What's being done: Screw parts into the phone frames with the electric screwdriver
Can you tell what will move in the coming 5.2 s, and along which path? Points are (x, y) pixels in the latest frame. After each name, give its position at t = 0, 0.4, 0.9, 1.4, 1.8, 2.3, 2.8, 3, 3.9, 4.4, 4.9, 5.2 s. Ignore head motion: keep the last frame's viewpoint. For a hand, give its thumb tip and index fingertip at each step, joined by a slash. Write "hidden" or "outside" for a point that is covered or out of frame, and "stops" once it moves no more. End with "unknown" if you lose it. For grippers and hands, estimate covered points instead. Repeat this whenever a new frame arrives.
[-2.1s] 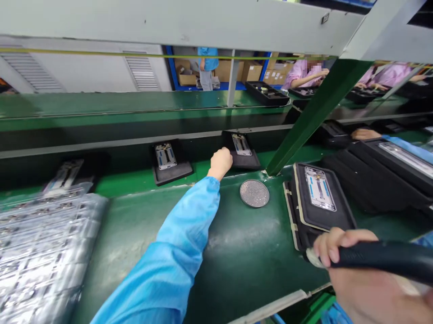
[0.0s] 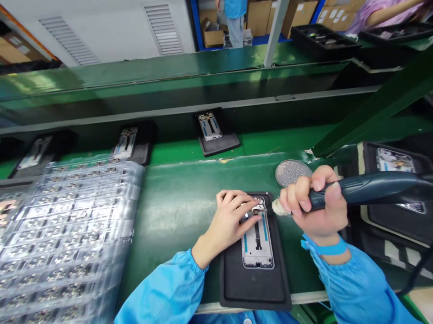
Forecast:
dark electric screwdriver: (355, 191) (346, 199) (342, 204) (330, 207) (323, 210) (319, 214) (315, 213) (314, 194) (289, 175) (305, 183) (323, 193) (356, 183)
small dark phone component: hidden hidden hidden hidden hidden hidden hidden hidden hidden hidden (57, 211) (229, 272)
left hand: (258, 216)/(260, 205) (260, 219)/(260, 219) (260, 221)/(259, 224) (257, 221)/(263, 220) (259, 227)/(265, 224) (258, 227)/(266, 224) (259, 225)/(263, 206) (246, 205)/(246, 183) (236, 213)/(241, 194) (82, 227)/(70, 220) (75, 185)/(67, 189) (214, 247)/(217, 248)
right hand: (336, 185)/(317, 194) (333, 194)/(314, 202) (350, 200)/(323, 205) (359, 200)/(333, 208) (348, 210)/(323, 216) (334, 217)/(315, 218) (332, 211)/(314, 213) (304, 192)/(300, 193) (244, 183)/(259, 181) unknown

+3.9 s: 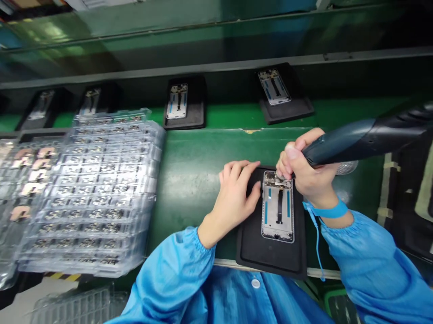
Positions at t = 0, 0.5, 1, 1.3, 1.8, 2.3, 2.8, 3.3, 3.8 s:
dark electric screwdriver: (348, 144) (369, 157) (390, 171) outside outside outside outside outside outside
small dark phone component: hidden hidden (85, 158) (279, 236) (319, 242) (314, 241) (305, 205) stops
left hand: (257, 185)/(264, 167) (110, 176)/(98, 168) (99, 135)/(92, 139) (234, 212)/(236, 214) (273, 232)/(277, 234) (273, 231)/(279, 234) (265, 211)/(269, 197) (268, 197)/(270, 185) (267, 197)/(270, 184)

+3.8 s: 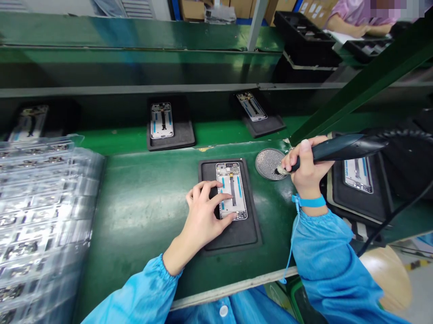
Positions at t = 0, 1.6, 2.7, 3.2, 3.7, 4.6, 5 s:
dark electric screwdriver: (335, 150) (315, 202) hidden hidden (334, 181) (328, 155) (327, 155)
black tray with phone frame: (229, 203) (229, 199) (245, 118) stops
black tray with phone frame: (258, 112) (258, 112) (258, 112) (295, 84) (301, 83) (245, 199) (227, 236)
left hand: (230, 213)/(230, 200) (202, 192)/(199, 176) (173, 105)/(173, 100) (283, 130)/(282, 121) (249, 109)/(254, 112) unknown
right hand: (302, 141)/(305, 149) (269, 197)/(275, 197) unknown

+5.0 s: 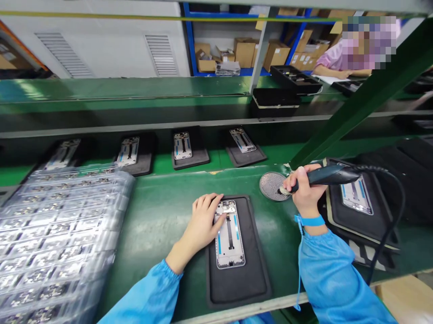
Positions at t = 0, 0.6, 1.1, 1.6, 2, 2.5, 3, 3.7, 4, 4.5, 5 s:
dark electric screwdriver: (321, 177) (321, 176) (289, 186) (270, 190) (263, 185) hidden hidden (312, 209) (308, 207) (309, 207) (312, 204)
black tray with phone frame: (236, 249) (244, 254) stops
small dark phone component: hidden hidden hidden hidden hidden hidden hidden (115, 225) (243, 264) stops
left hand: (220, 212)/(223, 196) (228, 219)/(232, 201) (232, 219)/(236, 202) (233, 221)/(239, 204) (241, 248)/(240, 217) (173, 245)/(177, 236) (74, 230)/(60, 240) (116, 223)/(112, 230) (238, 259)/(242, 262) (237, 263)/(244, 263) (239, 264)/(243, 262)
right hand: (297, 168)/(303, 173) (292, 167)/(301, 172) (259, 184)/(266, 187) (237, 191)/(249, 191) (231, 190)/(244, 190) unknown

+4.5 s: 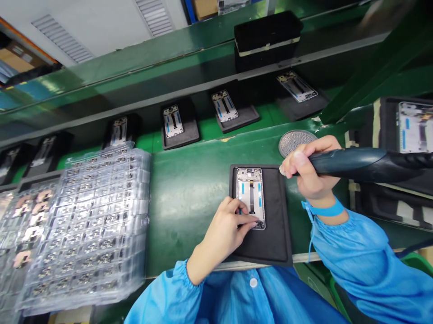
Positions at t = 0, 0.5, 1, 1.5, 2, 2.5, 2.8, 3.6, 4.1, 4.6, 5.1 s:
dark electric screwdriver: (342, 164) (347, 160) (345, 158) (346, 156) (348, 157) (348, 156) (347, 155) (384, 113) (382, 113) (384, 122) (304, 164)
black tray with phone frame: (259, 214) (259, 214) (259, 214) (259, 214) (259, 214) (259, 214) (259, 214) (259, 214) (259, 214) (258, 181) (255, 181)
small dark phone component: (259, 224) (258, 224) (257, 223) (258, 223) (258, 224) (259, 226) (259, 226) (257, 195) stops
left hand: (253, 222)/(260, 222) (255, 223)/(259, 222) (255, 225)/(257, 222) (253, 223)/(256, 220) (253, 224)/(256, 224) (253, 225)/(254, 225) (255, 226)/(255, 220) (257, 202)/(261, 188) (254, 202)/(259, 190) (254, 195)/(255, 187) (256, 194)/(260, 190)
right hand: (291, 155)/(303, 157) (294, 152)/(308, 155) (303, 150)/(318, 152) (303, 150)/(319, 151) (302, 148)/(318, 150) (304, 146)/(317, 150) (305, 145)/(318, 149) (338, 105)/(350, 114) (332, 111)/(345, 120) (339, 114)/(352, 123) (267, 174)/(276, 174)

